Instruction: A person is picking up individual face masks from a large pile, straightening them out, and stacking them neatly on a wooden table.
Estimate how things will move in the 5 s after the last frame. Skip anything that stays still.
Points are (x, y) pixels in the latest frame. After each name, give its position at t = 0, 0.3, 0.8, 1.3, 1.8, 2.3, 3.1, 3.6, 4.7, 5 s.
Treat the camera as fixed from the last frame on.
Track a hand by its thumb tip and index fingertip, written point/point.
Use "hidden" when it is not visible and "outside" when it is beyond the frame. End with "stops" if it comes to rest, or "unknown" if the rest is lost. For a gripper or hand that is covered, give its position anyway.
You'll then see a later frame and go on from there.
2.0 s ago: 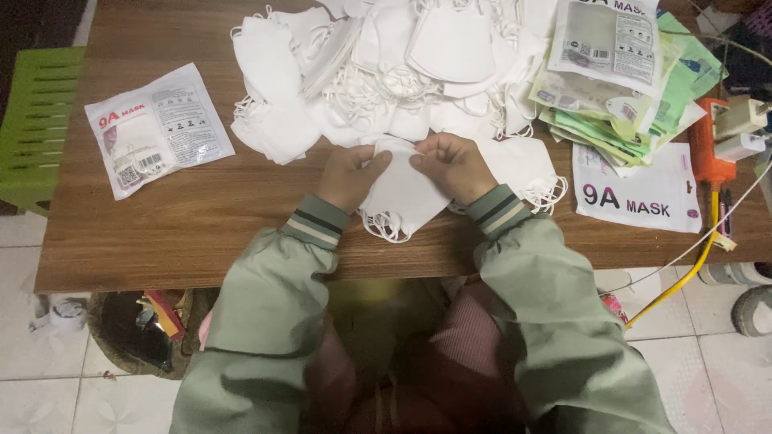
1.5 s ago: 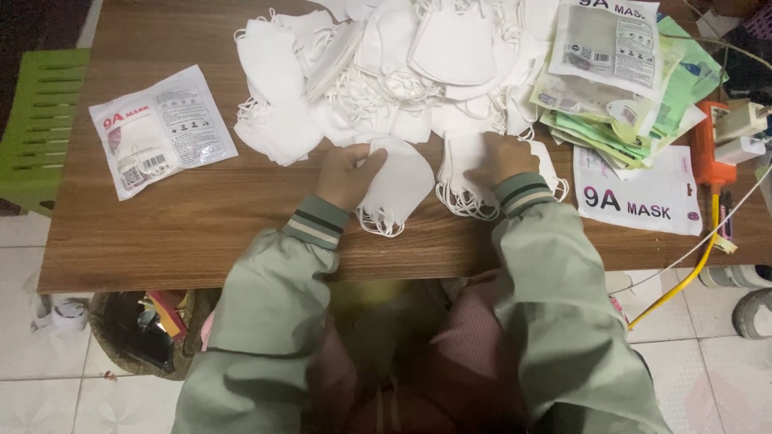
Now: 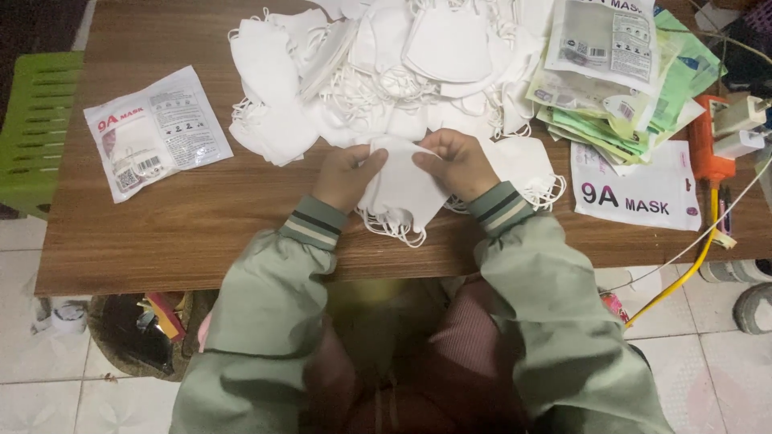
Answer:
white face mask: hidden hidden (457, 166) (458, 163) (457, 167) (459, 159) (417, 188) (409, 194) hidden hidden
left hand: (389, 148)/(385, 150) (393, 152)/(384, 152) (387, 150)/(380, 151) (387, 150)/(382, 152) (393, 152)/(388, 153) (379, 153)/(376, 154) (394, 156)/(384, 156) (407, 160)/(394, 159) (389, 149)/(384, 148) (390, 160)/(380, 158)
right hand: (412, 157)/(414, 150) (405, 160)/(405, 154) (461, 170)/(476, 138) (480, 152)/(477, 135) (470, 165)/(477, 143) (465, 152)/(474, 137) (411, 181)/(417, 170) (398, 187)/(402, 177) (467, 168)/(477, 139) (471, 162)/(474, 140)

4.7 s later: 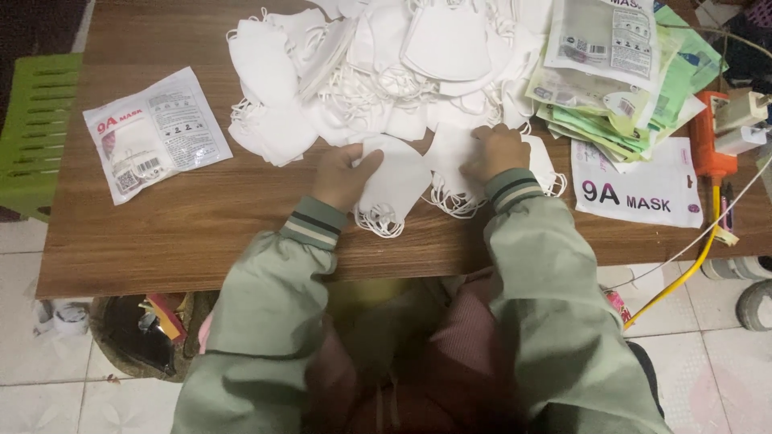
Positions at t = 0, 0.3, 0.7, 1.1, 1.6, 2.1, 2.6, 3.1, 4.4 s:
stack of white face masks: (392, 182) (396, 188) (389, 180) (384, 177) (397, 182) (405, 184) (372, 166) (374, 167) (376, 171)
white face mask: (455, 162) (454, 161) (464, 138) (422, 165) (405, 180) (409, 180) hidden hidden hidden
left hand: (387, 147)/(383, 146) (389, 158)/(379, 156) (383, 145)/(366, 140) (371, 146)/(369, 151) (390, 149)/(385, 147) (397, 164)/(407, 148) (353, 139)/(364, 128) (359, 142)/(368, 131) (365, 130)/(368, 128)
right hand: (466, 166)/(477, 136) (470, 160)/(474, 138) (486, 117)/(490, 112) (436, 146)/(434, 140) (412, 164)/(413, 152) (413, 162)/(412, 148) (467, 167)/(476, 138) (482, 159)/(479, 142) (456, 145)/(460, 128)

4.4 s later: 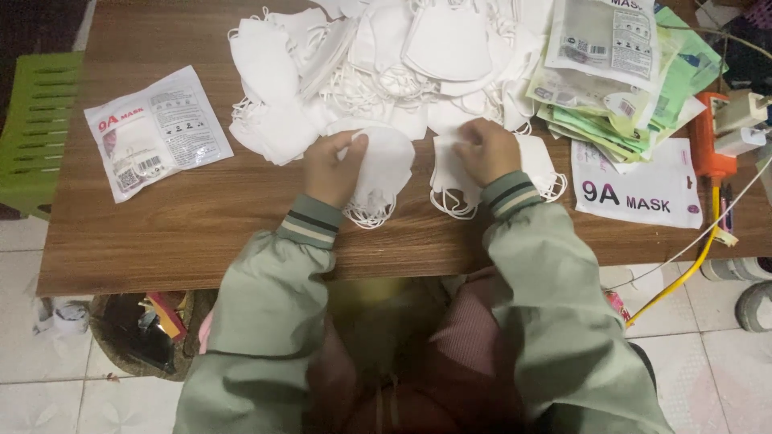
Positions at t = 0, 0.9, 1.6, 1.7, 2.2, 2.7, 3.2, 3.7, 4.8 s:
stack of white face masks: (378, 171) (380, 172) (380, 171) (378, 171) (384, 179) (393, 184) (389, 179) stops
white face mask: hidden (455, 173) (453, 154) (439, 163) (410, 180) (408, 184) hidden hidden hidden
white face mask: hidden hidden hidden hidden hidden hidden (456, 173) (457, 141) hidden
left hand: (366, 130)/(369, 128) (368, 132)/(371, 132) (355, 134)/(360, 135) (362, 137)/(365, 137) (390, 143)/(389, 143) (393, 147)/(392, 146) (370, 146)/(371, 147) (375, 145)/(375, 145) (379, 147)/(377, 146)
right hand: (457, 146)/(462, 128) (482, 163)/(473, 149) (466, 138)/(469, 132) (449, 147)/(449, 143) (416, 167)/(418, 159) (409, 171)/(411, 163) (469, 172)/(469, 145) (484, 124)/(486, 120) (464, 142)/(466, 133)

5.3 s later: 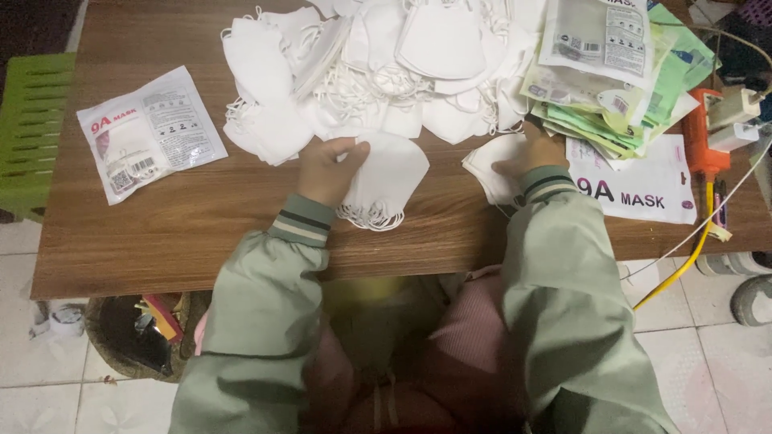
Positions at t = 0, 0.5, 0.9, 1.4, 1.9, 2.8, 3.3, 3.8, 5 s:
stack of white face masks: (385, 177) (387, 182) (359, 165) (361, 124) (401, 138) (399, 157) (406, 184) (403, 179) (358, 116)
small stack of white face masks: (504, 168) (504, 174) (503, 177) (537, 153) (509, 147) (491, 156) (500, 127) stops
left hand: (370, 143)/(370, 142) (375, 148)/(373, 147) (327, 129)/(327, 126) (320, 77)/(320, 77) (375, 106)/(366, 109) (380, 118)/(376, 122) (392, 145)/(390, 153) (388, 138)/(384, 136) (320, 68)/(308, 81)
right hand: (491, 166)/(524, 130) (486, 167)/(516, 132) (500, 177)/(514, 134) (393, 154)/(407, 118) (514, 147)/(526, 123) (519, 128)/(519, 123) (493, 110)/(478, 64) (575, 310)/(544, 281) (391, 128)/(401, 115)

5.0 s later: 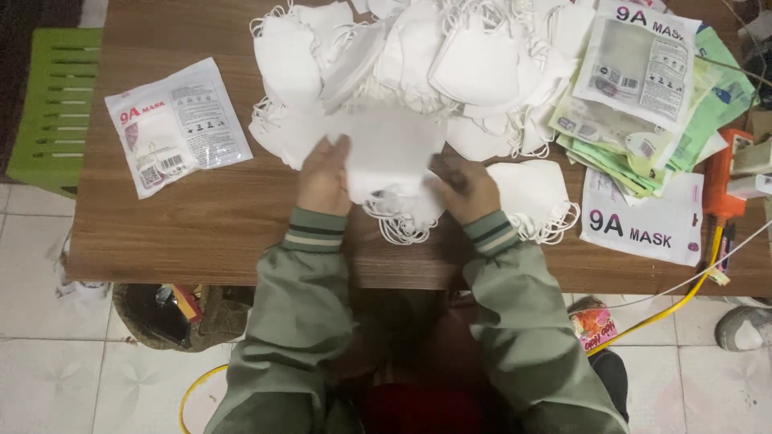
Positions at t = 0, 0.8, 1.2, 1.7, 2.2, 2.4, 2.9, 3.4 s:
stack of white face masks: (393, 166) (416, 185) (410, 186) (408, 191) (416, 193) (414, 193) (412, 192) (407, 191)
small stack of white face masks: (532, 197) (516, 192) (545, 196) stops
white face mask: hidden hidden (502, 183) (422, 199) hidden hidden hidden hidden
white face mask: hidden hidden hidden hidden (496, 184) (496, 184) (499, 178) (430, 196)
left hand: (365, 134)/(348, 128) (383, 162)/(387, 147) (391, 163)/(391, 153) (403, 168)/(402, 162) (395, 165)/(396, 162) (394, 165)/(394, 162) (392, 162)/(392, 160) (396, 165)/(401, 160)
right hand: (423, 177)/(433, 161) (515, 195)/(539, 161) (530, 178)/(538, 165) (443, 181)/(449, 174) (503, 192)/(529, 166) (508, 190)/(533, 162) (526, 169)/(533, 165) (458, 178)/(465, 179)

